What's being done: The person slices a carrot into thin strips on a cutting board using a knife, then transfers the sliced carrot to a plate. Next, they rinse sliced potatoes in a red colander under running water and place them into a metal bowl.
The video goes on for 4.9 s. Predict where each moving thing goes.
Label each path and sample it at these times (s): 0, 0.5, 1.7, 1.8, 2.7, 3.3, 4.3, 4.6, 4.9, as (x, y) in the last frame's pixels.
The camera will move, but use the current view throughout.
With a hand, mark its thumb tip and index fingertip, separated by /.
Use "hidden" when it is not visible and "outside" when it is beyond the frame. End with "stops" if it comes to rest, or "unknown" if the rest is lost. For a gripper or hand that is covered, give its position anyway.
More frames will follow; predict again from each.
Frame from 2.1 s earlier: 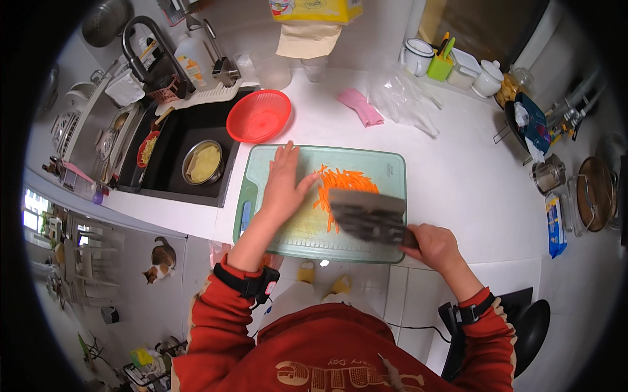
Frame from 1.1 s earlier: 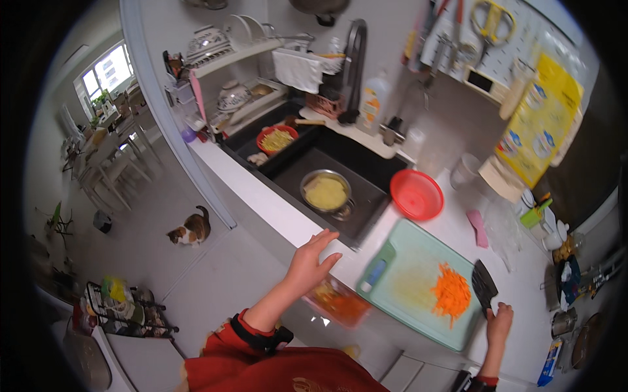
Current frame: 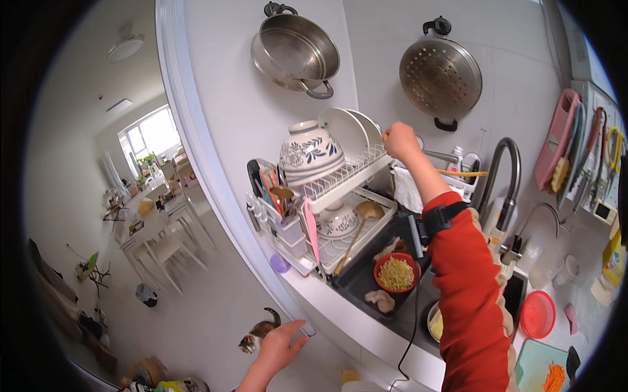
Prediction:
white plate with blue flowers: (367, 129) (345, 133) (487, 362) (503, 389) hidden hidden hidden hidden hidden
left hand: (307, 340)/(302, 324) (305, 312)/(303, 297) (430, 386)/(440, 384) outside unknown
right hand: (379, 137)/(387, 140) (360, 132)/(366, 133) (512, 364)/(501, 373) (523, 391)/outside unknown

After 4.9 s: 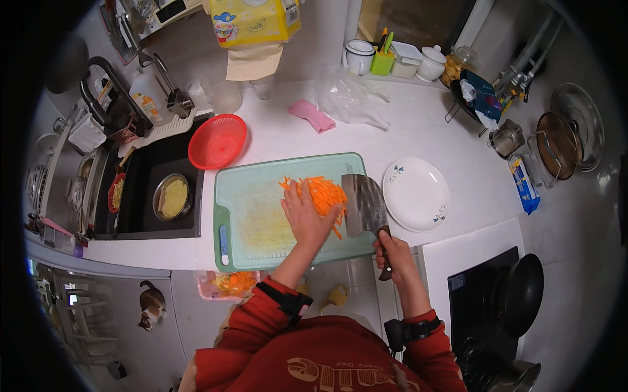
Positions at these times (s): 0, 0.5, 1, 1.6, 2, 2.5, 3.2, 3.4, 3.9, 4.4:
cleaver with dark handle: (367, 214) (339, 220) (330, 227) (403, 230) (436, 219) (450, 216) (455, 210) (461, 209) (465, 210) (455, 198)
large pile of carrot strips: (320, 197) (314, 192) (311, 193) (395, 186) (426, 187) (418, 186) stops
left hand: (337, 206)/(304, 181) (333, 204)/(310, 183) (324, 205)/(309, 184) (401, 204)/(397, 177) (428, 195)/(422, 176) (420, 195)/(418, 177) (426, 199)/(436, 180) (418, 200)/(424, 189) (409, 231)/(407, 221) (401, 212)/(400, 211)
right hand: (381, 232)/(378, 246) (342, 239)/(343, 254) (328, 245)/(326, 259) (392, 245)/(383, 257) (430, 226)/(422, 239) (448, 236)/(443, 251) (452, 234)/(447, 249) (460, 233)/(453, 246) (463, 234)/(457, 250) (454, 227)/(448, 241)

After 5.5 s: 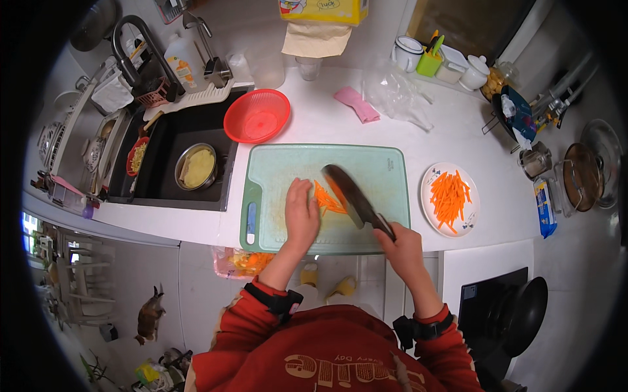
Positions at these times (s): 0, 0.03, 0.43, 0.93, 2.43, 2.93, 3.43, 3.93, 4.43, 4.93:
cleaver with dark handle: (353, 200) (359, 199) (364, 218) (364, 215) (483, 221) (439, 185) (324, 166) (330, 164) (329, 167) (301, 167)
left hand: (312, 200)/(310, 184) (314, 199)/(312, 182) (335, 198)/(326, 179) (311, 194)/(308, 180) (450, 187)/(455, 180) (364, 162)/(368, 158) (172, 207)/(180, 200) (144, 208)/(148, 204) (153, 178)/(156, 175) (186, 168)/(190, 169)
right hand: (376, 231)/(385, 237) (381, 231)/(386, 239) (383, 243)/(376, 255) (379, 241)/(372, 253) (484, 246)/(475, 253) (446, 230)/(439, 230) (351, 204)/(352, 188) (359, 196)/(355, 180) (356, 202)/(353, 182) (223, 188)/(222, 176)

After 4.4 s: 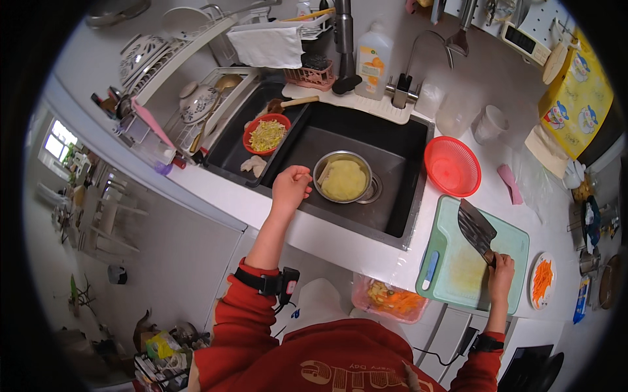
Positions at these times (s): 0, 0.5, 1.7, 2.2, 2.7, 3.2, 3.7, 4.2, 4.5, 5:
small clear plastic packet: (325, 174) hidden (337, 172) (348, 174) (351, 162) (353, 160) (344, 156) (344, 172) (337, 176) (330, 174)
left hand: (307, 175)/(310, 172) (326, 172)/(328, 174) (332, 161)/(336, 161) (344, 163)/(350, 156) (345, 162)/(351, 154) (346, 162)/(352, 153) (344, 166)/(348, 153) (344, 171)/(343, 165) (337, 170)/(332, 168) (331, 170)/(325, 169)
right hand: (492, 269)/(497, 253) (436, 237)/(441, 225) (390, 201)/(395, 191) (356, 176)/(360, 171) (359, 166)/(360, 169) (360, 163)/(362, 166) (354, 156)/(356, 155) (352, 170)/(351, 168) (364, 171)/(367, 165) (458, 180)/(465, 189)

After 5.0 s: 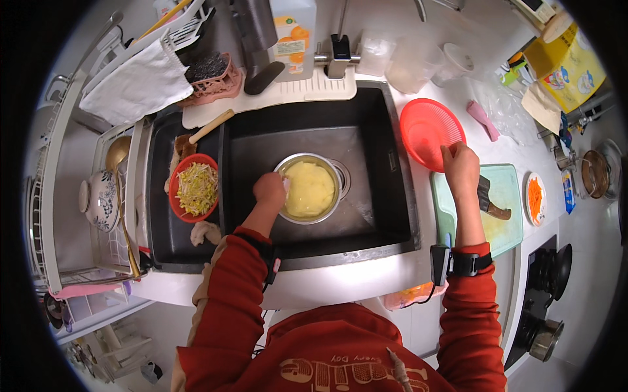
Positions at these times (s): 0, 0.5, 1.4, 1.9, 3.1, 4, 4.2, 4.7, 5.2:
large red plastic colander: (433, 134) (419, 129) (250, 166) (243, 174) (244, 177) (243, 175) stops
left hand: (284, 181)/(277, 183) (305, 163)/(299, 166) (234, 198)/(211, 175) (228, 208)/(207, 186) (232, 209)/(211, 189) (233, 208)/(212, 188) stops
right hand: (442, 148)/(451, 153) (448, 147)/(450, 151) (322, 199)/(315, 164) (315, 201)/(302, 171) (314, 193)/(312, 169) (310, 205)/(312, 177) (314, 184)/(311, 171) (311, 203)/(307, 165) (312, 184)/(308, 177)

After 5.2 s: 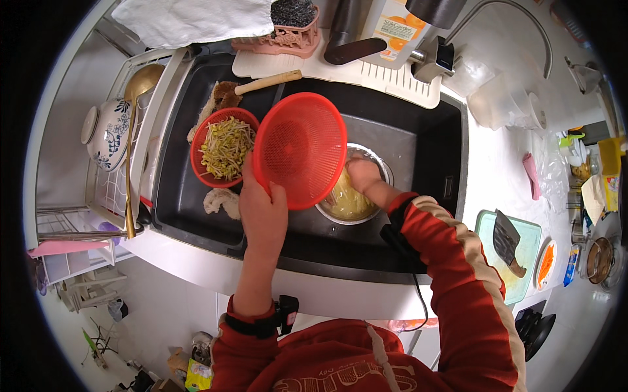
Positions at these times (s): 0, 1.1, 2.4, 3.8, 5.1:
large red plastic colander: (300, 151) (304, 159) (323, 166) (313, 162) (327, 177)
pale yellow potato slices: (347, 194) (346, 182) (325, 172) (314, 169) (333, 182)
left hand: (272, 182)/(251, 152) (280, 184)/(260, 153) (298, 194)/(300, 178) (287, 191)/(290, 175) (301, 200)/(301, 183)
right hand: (351, 178)/(348, 169) (358, 177)/(349, 165) (378, 136)/(369, 126) (347, 178)/(342, 163) (341, 170)/(344, 147)

